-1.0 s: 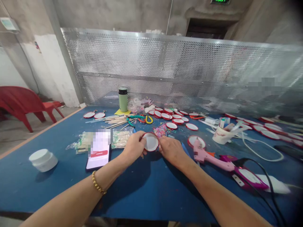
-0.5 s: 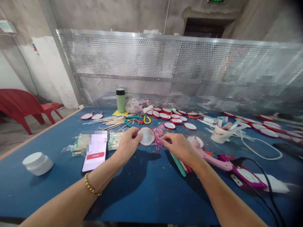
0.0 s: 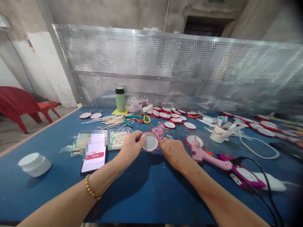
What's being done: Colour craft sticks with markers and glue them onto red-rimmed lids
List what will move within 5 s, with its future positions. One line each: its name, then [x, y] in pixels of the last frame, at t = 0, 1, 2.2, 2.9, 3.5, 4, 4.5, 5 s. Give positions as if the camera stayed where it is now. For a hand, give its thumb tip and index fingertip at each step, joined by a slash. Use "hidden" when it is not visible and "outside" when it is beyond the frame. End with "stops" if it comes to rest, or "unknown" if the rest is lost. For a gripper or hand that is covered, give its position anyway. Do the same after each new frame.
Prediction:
red-rimmed white round lid: [150, 141] [156, 156] [144, 137] [153, 133] [145, 130] [145, 130] [145, 131] [147, 134]
left hand: [146, 138]/[146, 142] [160, 144]/[156, 146] [140, 127]/[138, 132] [150, 137]/[149, 137] [138, 132]/[140, 137] [138, 129]/[137, 136] [138, 130]/[137, 137] [139, 134]/[139, 139]

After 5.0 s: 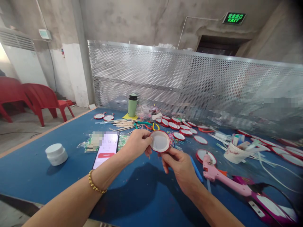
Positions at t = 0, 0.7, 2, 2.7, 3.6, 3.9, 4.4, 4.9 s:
red-rimmed white round lid: [160, 142] [163, 154] [157, 159] [158, 161] [158, 159] [158, 159] [165, 163] [163, 167]
pink rubber band: hidden hidden hidden hidden hidden [175, 144] [168, 150] [161, 154]
left hand: [152, 141]/[152, 145] [160, 141]/[160, 151] [155, 156]/[153, 158] [153, 155]/[154, 158] [155, 155]/[153, 158] [154, 155]/[154, 157] [158, 162]/[165, 157] [160, 158]/[162, 160]
right hand: [160, 153]/[159, 156] [164, 149]/[163, 152] [175, 140]/[174, 143] [173, 147]/[173, 148] [172, 149]/[170, 150] [176, 145]/[174, 146] [170, 150]/[168, 151] [164, 152]/[164, 155]

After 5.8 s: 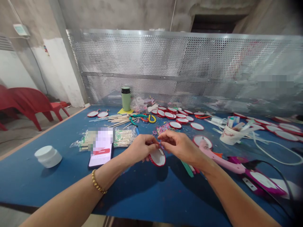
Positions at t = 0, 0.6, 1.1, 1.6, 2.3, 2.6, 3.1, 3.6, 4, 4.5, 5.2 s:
red-rimmed white round lid: [158, 156] [157, 149] [159, 148] [157, 150] [158, 143] [154, 135] [154, 136] [152, 136] stops
pink rubber band: [159, 141] [157, 142] [162, 135] [157, 142] [153, 134] [146, 128] [154, 146] [152, 144] [148, 135] stops
left hand: [159, 146]/[158, 149] [154, 140]/[157, 143] [156, 141]/[157, 137] [155, 143]/[154, 144] [149, 137]/[151, 137] [144, 131]/[146, 131] [150, 132]/[153, 134] [149, 131]/[152, 135] [149, 131]/[151, 133] [149, 131]/[152, 132] [148, 131]/[153, 131]
right hand: [163, 144]/[159, 143] [160, 147]/[157, 150] [167, 134]/[165, 137] [158, 151]/[156, 139] [151, 152]/[154, 141] [149, 142]/[150, 141] [146, 146]/[150, 152] [148, 143]/[147, 147] [150, 155]/[146, 150] [152, 151]/[148, 149] [154, 147]/[151, 144]

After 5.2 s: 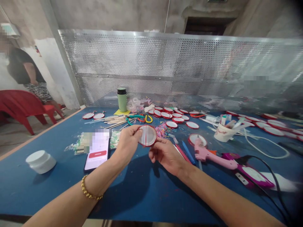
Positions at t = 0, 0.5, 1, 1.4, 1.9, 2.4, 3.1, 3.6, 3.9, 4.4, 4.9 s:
red-rimmed white round lid: [147, 136] [152, 138] [163, 143] [167, 152] [164, 147] [147, 131] [150, 139] [150, 142] [151, 141] [153, 143] [153, 150]
pink rubber band: [146, 136] [149, 139] hidden hidden hidden [147, 131] [149, 140] [150, 143] [150, 142] [152, 144] hidden
left hand: [144, 131]/[149, 131] [149, 131]/[153, 133] [154, 137]/[157, 139] [153, 144]/[162, 149] [152, 142]/[160, 146] [151, 133]/[150, 128] [152, 141]/[152, 139] [152, 142]/[152, 140] [153, 142]/[153, 140] [152, 144]/[154, 141] [157, 141]/[157, 144]
right hand: [151, 147]/[148, 144] [163, 132]/[163, 130] [171, 139]/[164, 139] [179, 147]/[173, 150] [180, 152]/[169, 155] [172, 128]/[169, 130] [170, 133]/[169, 135] [168, 135]/[168, 137] [169, 137]/[168, 138] [172, 129]/[170, 132] [158, 136]/[155, 138]

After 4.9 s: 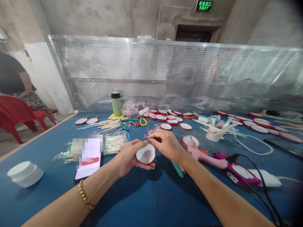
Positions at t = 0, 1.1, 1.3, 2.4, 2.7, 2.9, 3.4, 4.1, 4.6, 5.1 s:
red-rimmed white round lid: [146, 153] [143, 159] [145, 162] [149, 149] [148, 150] [148, 150] [147, 140] [143, 136] [140, 133] [143, 135]
pink rubber band: hidden [142, 160] [145, 166] [147, 150] [147, 153] [147, 152] [144, 146] [141, 137] [139, 133] [142, 136]
yellow rubber band: [149, 139] [151, 149] [153, 140] [152, 140] [151, 141] [150, 141] [148, 141] [139, 128] hidden hidden
left hand: [150, 144]/[149, 147] [148, 144]/[150, 148] [153, 142]/[152, 147] [144, 147]/[143, 152] [144, 147]/[142, 152] [144, 147]/[142, 151] [143, 138]/[141, 144] [140, 135]/[138, 141] [137, 131]/[137, 137] [138, 133]/[137, 140]
right hand: [151, 139]/[148, 141] [153, 149]/[149, 153] [153, 141]/[147, 140] [150, 147]/[146, 135] [150, 149]/[145, 138] [149, 148]/[147, 145] [144, 146]/[145, 147] [147, 144]/[143, 148] [149, 143]/[144, 142] [145, 143]/[144, 141]

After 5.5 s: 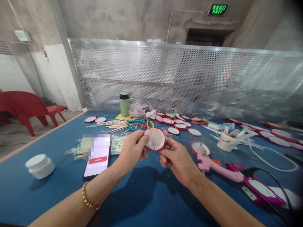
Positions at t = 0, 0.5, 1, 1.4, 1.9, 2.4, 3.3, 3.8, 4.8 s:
red-rimmed white round lid: [155, 139] [161, 146] [160, 153] [159, 156] [158, 146] [157, 148] [151, 149] stops
pink rubber band: [153, 140] hidden hidden hidden hidden [157, 148] [151, 149] stops
yellow rubber band: hidden hidden [162, 155] [161, 152] [159, 149] [158, 146] hidden hidden hidden
left hand: [150, 137]/[149, 143] [153, 141]/[156, 146] [150, 144]/[159, 145] [150, 146]/[160, 148] [150, 146]/[154, 148] [157, 154]/[157, 153] [152, 155]/[151, 151] stops
right hand: [156, 147]/[158, 144] [175, 137]/[172, 137] [176, 157]/[167, 156] [174, 163]/[162, 164] [177, 145]/[171, 141] [178, 135]/[176, 140] [175, 136]/[173, 138] [174, 143]/[174, 146] [171, 143]/[169, 145]

